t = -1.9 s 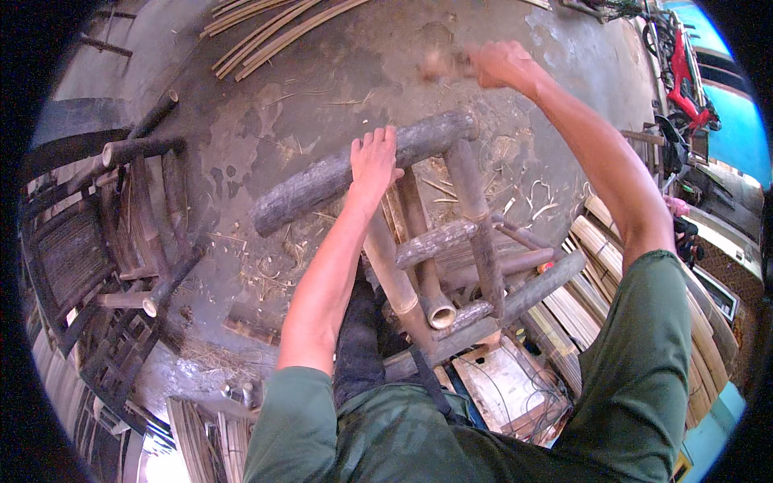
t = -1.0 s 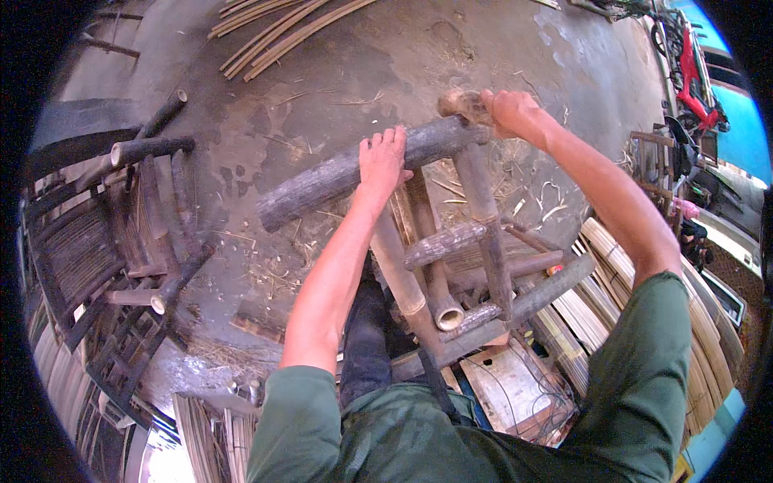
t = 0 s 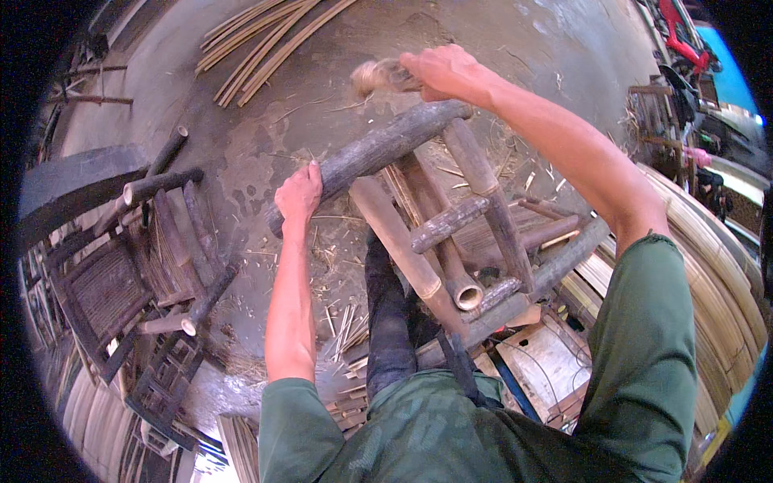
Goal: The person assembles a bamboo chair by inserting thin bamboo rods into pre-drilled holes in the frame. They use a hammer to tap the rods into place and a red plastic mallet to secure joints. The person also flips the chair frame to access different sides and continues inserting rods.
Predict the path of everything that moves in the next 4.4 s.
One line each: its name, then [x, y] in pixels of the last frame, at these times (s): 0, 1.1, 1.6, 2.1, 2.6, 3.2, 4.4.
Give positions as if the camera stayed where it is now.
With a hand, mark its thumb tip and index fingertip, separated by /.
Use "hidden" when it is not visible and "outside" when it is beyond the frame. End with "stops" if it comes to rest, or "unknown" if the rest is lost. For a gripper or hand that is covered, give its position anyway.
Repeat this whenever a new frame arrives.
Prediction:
wooden mallet: [384, 77] [527, 318] [526, 329] [379, 207] [343, 182] [510, 330] [492, 351]
bamboo chair frame: [449, 229] [447, 239] [438, 238] [441, 233] [445, 231] [454, 239] [453, 248]
left hand: [313, 164]/[308, 176] [400, 145]/[375, 124] [311, 176]/[298, 167] [262, 193]/[264, 200] [263, 194]/[265, 199] [428, 230]/[422, 202] [475, 199]/[478, 186]
right hand: [427, 88]/[418, 70] [505, 328]/[508, 329] [504, 339]/[510, 343] [399, 269]/[416, 219] [357, 236]/[373, 196] [484, 358]/[510, 352] [464, 365]/[478, 372]

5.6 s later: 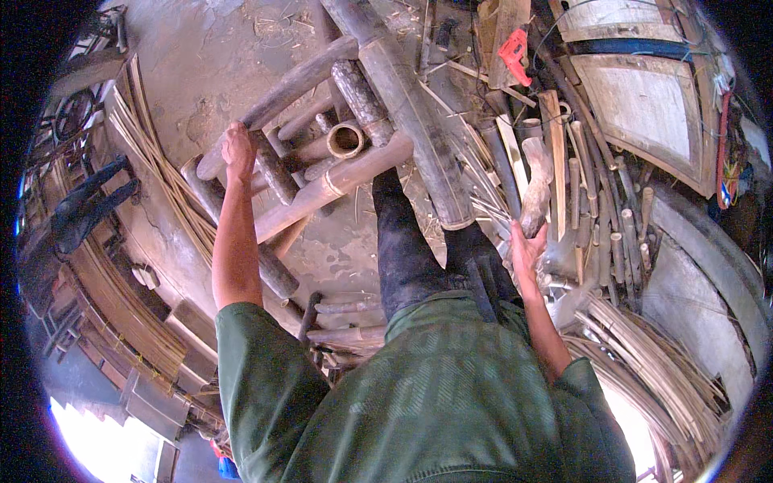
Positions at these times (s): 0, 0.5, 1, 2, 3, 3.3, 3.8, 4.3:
wooden mallet: [536, 187] [524, 195] [523, 185] [504, 215] [479, 169] [479, 169] [479, 169] hidden
bamboo chair frame: [324, 145] [322, 139] [324, 140] [337, 120] [346, 105] [351, 112] [345, 113] [324, 125]
left hand: [250, 128]/[242, 130] [242, 138]/[239, 132] [253, 140]/[242, 128] [429, 170]/[425, 148] [423, 128]/[407, 127] [433, 122]/[422, 114] [448, 138]/[440, 138] [447, 163]/[442, 159]
right hand: [515, 222]/[541, 218] [506, 222]/[529, 216] [502, 217]/[531, 216] [495, 229]/[511, 228] [460, 198]/[466, 198] [437, 224]/[440, 222] [419, 256]/[416, 255] [490, 174]/[494, 168]

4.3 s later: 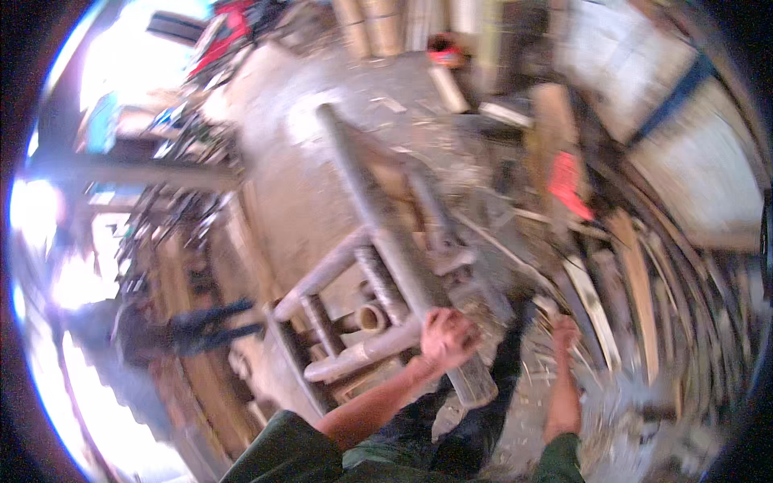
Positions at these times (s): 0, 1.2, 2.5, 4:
red electric drill: [566, 185] [559, 191] [382, 407] [382, 387]
left hand: [476, 334]/[471, 330] [490, 336]/[481, 329] [421, 363]/[439, 374] [424, 353]/[440, 369]
right hand: [569, 323]/[572, 315] [574, 220]/[580, 216] [420, 459]/[448, 398] [410, 453]/[450, 396]

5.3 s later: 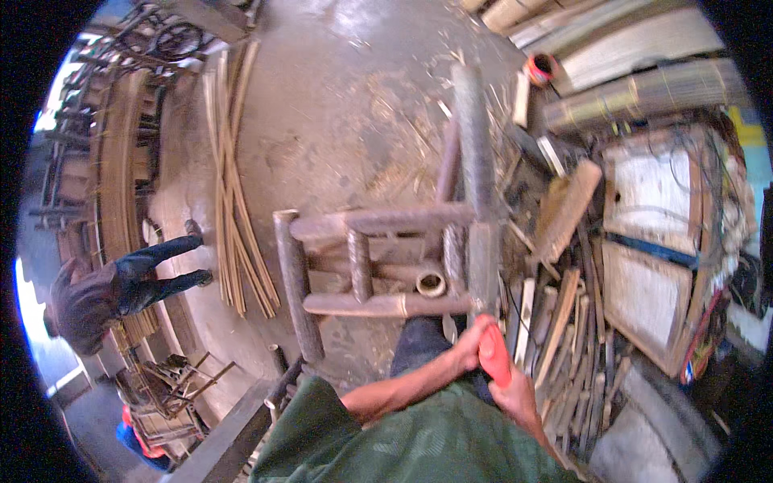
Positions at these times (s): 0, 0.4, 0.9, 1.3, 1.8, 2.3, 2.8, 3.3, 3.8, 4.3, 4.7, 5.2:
red electric drill: [493, 353] [532, 344] [536, 258] [534, 253] [530, 250] [520, 246] [515, 235] [547, 254] [470, 348] [404, 399] [363, 383] [344, 372]
left hand: [494, 319]/[498, 328] [520, 302]/[531, 313] [511, 220]/[522, 229] [509, 214]/[519, 225] [498, 213]/[517, 224] [489, 212]/[513, 225] [488, 206]/[502, 214] [511, 218]/[531, 226] [445, 312]/[462, 316] [384, 372]/[399, 367] [345, 354]/[362, 350] [327, 346]/[342, 344]
right hand: [494, 383]/[501, 360] [526, 386]/[532, 372] [537, 296]/[541, 279] [539, 289]/[540, 271] [538, 280]/[536, 252] [532, 274]/[532, 234] [527, 262]/[521, 238] [557, 297]/[558, 296] [481, 386]/[482, 363] [417, 427]/[401, 400] [370, 416]/[352, 390] [354, 402]/[345, 381]

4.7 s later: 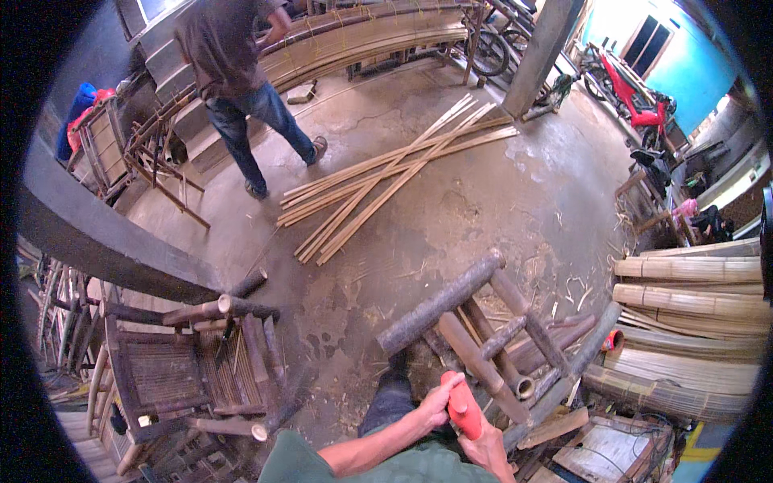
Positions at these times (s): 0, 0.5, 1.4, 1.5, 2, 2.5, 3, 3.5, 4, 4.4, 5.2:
red electric drill: [463, 406] [475, 385] [473, 340] [473, 339] [469, 334] [462, 331] [457, 328] [459, 328] [451, 329] [463, 329] [538, 282]
left hand: [459, 374]/[464, 383] [470, 356]/[475, 366] [462, 316]/[469, 326] [462, 315]/[469, 325] [457, 311]/[465, 323] [450, 306]/[456, 314] [444, 305]/[449, 311] [449, 304]/[455, 312] [444, 307]/[448, 313] [452, 307]/[458, 315] [524, 260]/[527, 268]
right hand: [463, 434]/[472, 403] [479, 412]/[482, 391] [484, 363]/[483, 342] [484, 361]/[482, 341] [478, 349]/[478, 329] [472, 345]/[471, 330] [473, 343]/[469, 330] [472, 345]/[469, 332] [463, 344]/[462, 333] [473, 346]/[471, 330] [543, 302]/[543, 305]

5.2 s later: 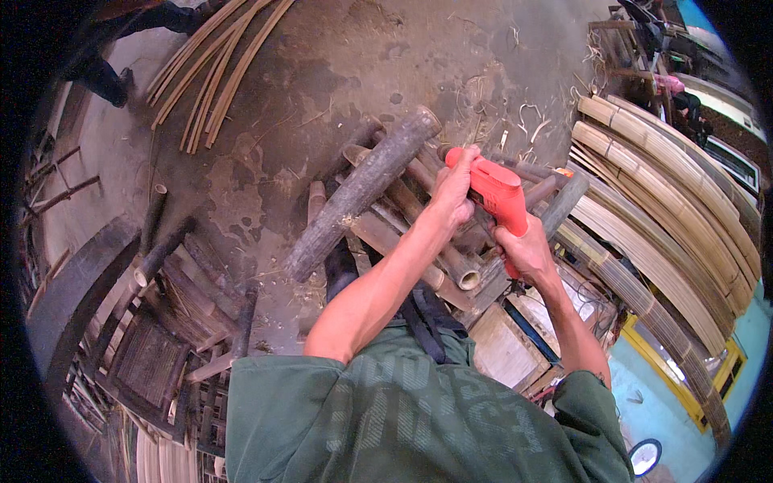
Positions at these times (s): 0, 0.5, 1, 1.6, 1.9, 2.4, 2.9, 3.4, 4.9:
red electric drill: [495, 190] [488, 183] [486, 176] [464, 174] [463, 169] [469, 165] [554, 296] [474, 384] [430, 319]
bamboo chair frame: [437, 217] [437, 217] [437, 217] [437, 217] [437, 217] [437, 217] [437, 217] [441, 226] [454, 224]
left hand: [474, 146]/[477, 154] [465, 142]/[472, 151] [458, 136]/[465, 145] [442, 139]/[448, 145] [443, 133]/[444, 139] [445, 124]/[456, 133] [555, 237]/[556, 245] [477, 340]/[473, 347] [479, 304]/[488, 292]
right hand: [499, 230]/[498, 228] [494, 224]/[494, 221] [493, 214]/[492, 205] [471, 202]/[473, 195] [468, 200]/[468, 194] [473, 198]/[474, 196] [532, 357]/[531, 322] [448, 404]/[471, 391] [412, 318]/[427, 323]

